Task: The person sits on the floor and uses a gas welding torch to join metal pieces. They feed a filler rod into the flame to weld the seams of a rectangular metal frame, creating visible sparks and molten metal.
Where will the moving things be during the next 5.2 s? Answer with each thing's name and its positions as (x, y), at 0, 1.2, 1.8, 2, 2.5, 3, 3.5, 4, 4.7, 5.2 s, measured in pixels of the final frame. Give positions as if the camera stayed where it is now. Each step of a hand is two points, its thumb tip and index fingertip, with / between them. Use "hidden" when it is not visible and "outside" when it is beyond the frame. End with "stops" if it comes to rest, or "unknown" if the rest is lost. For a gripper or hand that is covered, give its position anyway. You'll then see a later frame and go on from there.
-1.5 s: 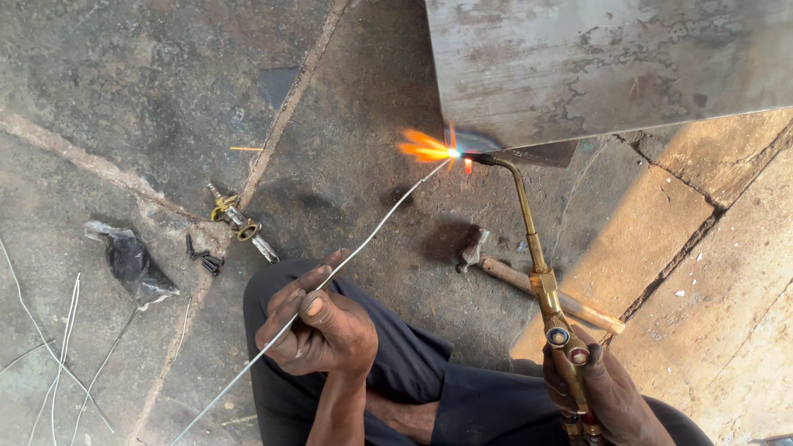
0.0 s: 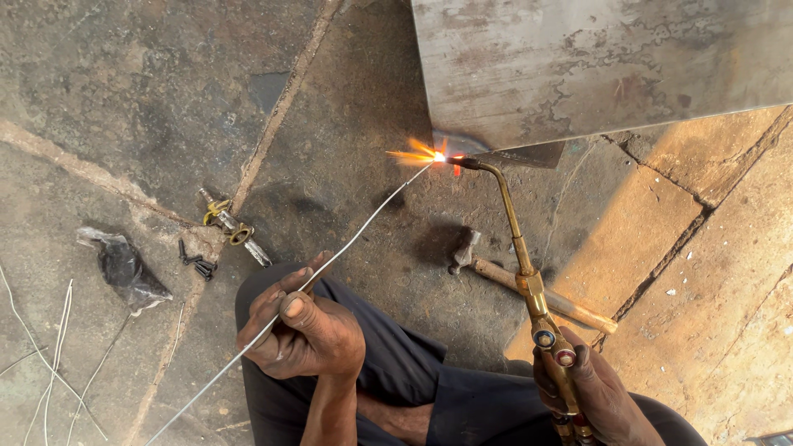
brass gas welding torch: (530, 286) (528, 291) (523, 288) (522, 288) (524, 289) (520, 290) (521, 291) (519, 295) (542, 274) (513, 289)
thin filler rod: (295, 297) (291, 293) (289, 295) (286, 299) (283, 301) (287, 298) (287, 299) (289, 299) (242, 265) (207, 261)
left hand: (286, 298)/(269, 293) (281, 294)/(268, 286) (280, 295)/(267, 288) (280, 295)/(267, 288) (281, 294)/(269, 287) (283, 294)/(269, 286) (285, 292)/(270, 286) (284, 295)/(270, 289) (204, 280)/(211, 283) (203, 253)/(215, 249)
right hand: (583, 344)/(537, 354) (576, 352)/(536, 355) (573, 346)/(531, 356) (571, 348)/(530, 353) (574, 351)/(532, 353) (573, 348)/(529, 357) (574, 348)/(530, 357) (573, 359)/(531, 352) (593, 332)/(546, 337) (567, 342)/(527, 344)

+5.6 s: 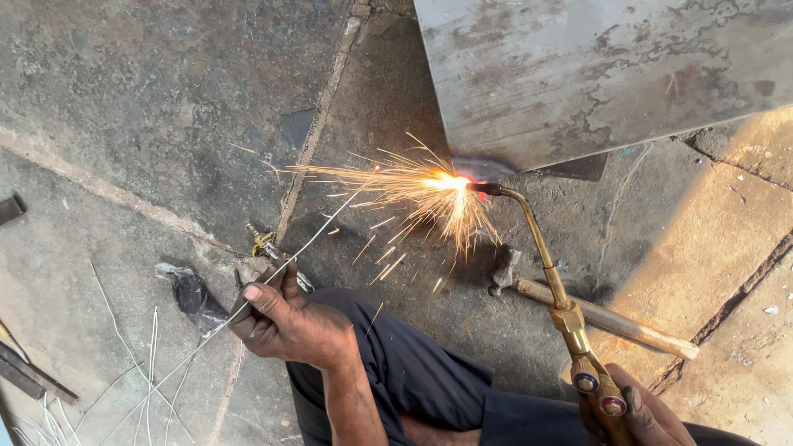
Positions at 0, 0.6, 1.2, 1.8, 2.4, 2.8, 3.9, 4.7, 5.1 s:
brass gas welding torch: (567, 320) (567, 324) (565, 322) (627, 323) (561, 326) stops
thin filler rod: (250, 299) (252, 299) (259, 295) (311, 328) (246, 261) (259, 292) (257, 286) (256, 278) (251, 279)
left hand: (247, 290)/(265, 287) (247, 291)/(265, 285) (248, 288)/(263, 282) (283, 355)/(276, 348) (361, 258)/(365, 237) (367, 278)/(365, 254) (371, 269)/(360, 258) (379, 258)/(374, 239) (369, 262)/(367, 235)
right hand: (633, 383)/(587, 372) (632, 393)/(586, 379) (632, 392)/(582, 385) (662, 382)/(615, 372) (610, 396)/(556, 403) stops

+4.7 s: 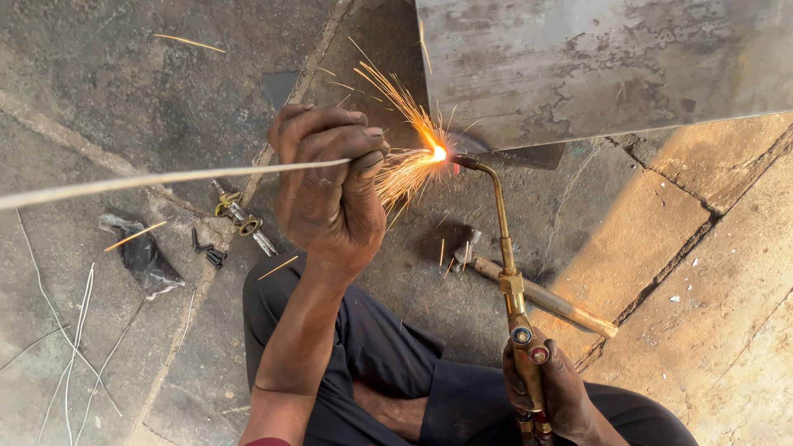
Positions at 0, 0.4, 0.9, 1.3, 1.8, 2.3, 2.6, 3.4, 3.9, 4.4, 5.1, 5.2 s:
brass gas welding torch: (511, 285) (512, 286) (511, 287) (548, 282) (507, 288) (510, 282) (746, 331) outside (722, 336) (696, 352) (649, 333) (655, 338)
thin filler rod: (260, 170) (257, 167) (261, 164) (245, 232) (217, 188) (216, 137) (296, 97) hidden hidden (567, 292) (529, 229) (532, 220)
rectangular sheet metal frame panel: (593, 66) (593, 66) (593, 66) (593, 66) (593, 66) (593, 66) (593, 66) outside outside stops
left hand: (385, 163)/(382, 144) (379, 163)/(376, 139) (382, 154)/(379, 141) (280, 220)/(287, 182) (226, 188)/(222, 157) (197, 152)/(201, 124) outside outside/(283, 1) (574, 156)/(577, 149) (605, 269)/(623, 265) (524, 243)/(529, 230) (519, 239)/(524, 225)
right hand: (553, 339)/(508, 351) (553, 340)/(509, 352) (552, 343)/(508, 353) (584, 344)/(531, 347) (546, 347)/(508, 353) (544, 339)/(510, 345) (758, 355)/(711, 342) outside/(754, 340) (720, 411)/(658, 408) (710, 438)/(645, 406) (659, 405)/(609, 400) (664, 411)/(613, 400)

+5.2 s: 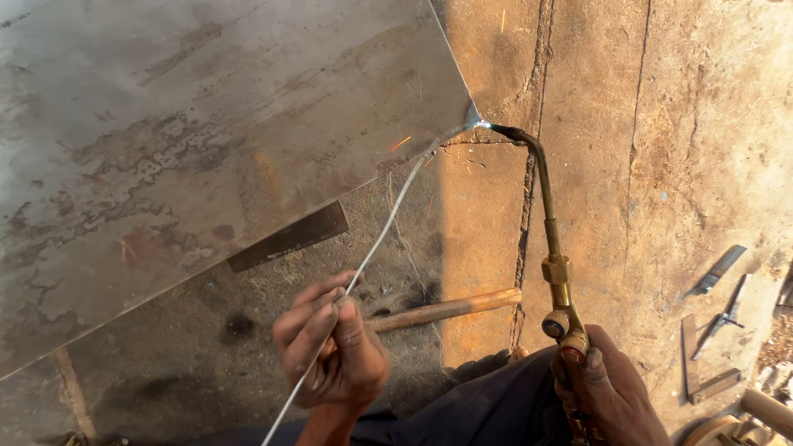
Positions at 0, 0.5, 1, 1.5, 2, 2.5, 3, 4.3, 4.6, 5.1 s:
brass gas welding torch: (556, 270) (566, 269) (565, 270) (563, 272) (560, 269) (654, 263) (565, 248) (545, 257) (543, 256) (540, 261)
thin filler rod: (348, 291) (366, 275) (377, 277) (376, 269) (398, 260) (440, 267) (463, 273) (460, 285) stops
left hand: (353, 312)/(335, 312) (373, 291)/(358, 289) (385, 294)/(370, 290) (381, 289)/(366, 284) (405, 286)/(394, 276) (453, 297)/(451, 297) (474, 296)/(478, 294) (468, 312)/(480, 310) stops
right hand: (592, 343)/(559, 344) (597, 339)/(566, 350) (601, 335)/(565, 346) (604, 343)/(566, 347) (598, 338)/(561, 344) (672, 344)/(602, 336) (607, 306)/(566, 339) (605, 315)/(550, 331) (600, 313)/(546, 330) (601, 321)/(544, 327)

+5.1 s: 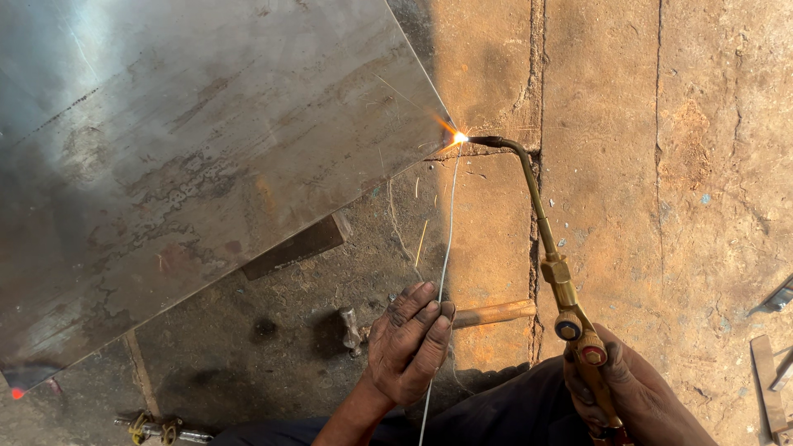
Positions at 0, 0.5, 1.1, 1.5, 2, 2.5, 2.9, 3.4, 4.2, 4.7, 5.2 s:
brass gas welding torch: (555, 271) (555, 284) (553, 283) (561, 289) (557, 290) (709, 321) (562, 293) (566, 287) (569, 293) (571, 288) (529, 289)
thin filler rod: (441, 294) (440, 295) (441, 297) (444, 298) (442, 299) (466, 324) (526, 331) (531, 344) (537, 341) (535, 339) (530, 342)
left hand: (453, 317)/(452, 315) (452, 316)/(450, 314) (454, 318)/(452, 317) (458, 318)/(455, 316) (456, 318)/(452, 316) (470, 342)/(464, 338) (528, 371)/(526, 355) (535, 373)/(534, 362) (537, 378)/(539, 367) (538, 378)/(541, 368) (528, 382)/(532, 372)
right hand: (612, 337)/(563, 340) (607, 356)/(567, 346) (603, 353)/(563, 353) (610, 358)/(568, 352) (605, 360)/(566, 351) (685, 402)/(627, 382) (584, 367)/(562, 363) (588, 356)/(564, 349) (595, 378)/(571, 360) (600, 375)/(572, 357) (568, 366)/(548, 368)

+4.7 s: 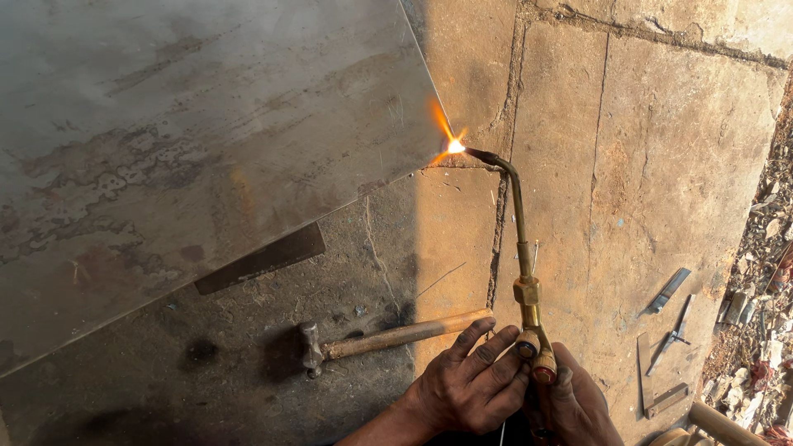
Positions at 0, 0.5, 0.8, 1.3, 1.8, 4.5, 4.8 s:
brass gas welding torch: (527, 291) (492, 294) (492, 294) (490, 293) (485, 293) hidden hidden
thin filler rod: (518, 344) (513, 347) (514, 342) (508, 341) (505, 344) outside hidden
rectangular sheet metal frame panel: (196, 138) (196, 138) (196, 138) (196, 138) (196, 138) (149, 87) outside
left hand: (527, 381)/(524, 371) (514, 386)/(517, 376) (513, 386)/(519, 376) (510, 383)/(516, 374) (508, 382)/(511, 374) outside outside
right hand: (560, 369)/(527, 354) (533, 364)/(510, 367) (529, 358)/(500, 367) (528, 360)/(500, 367) (520, 362)/(496, 370) unknown

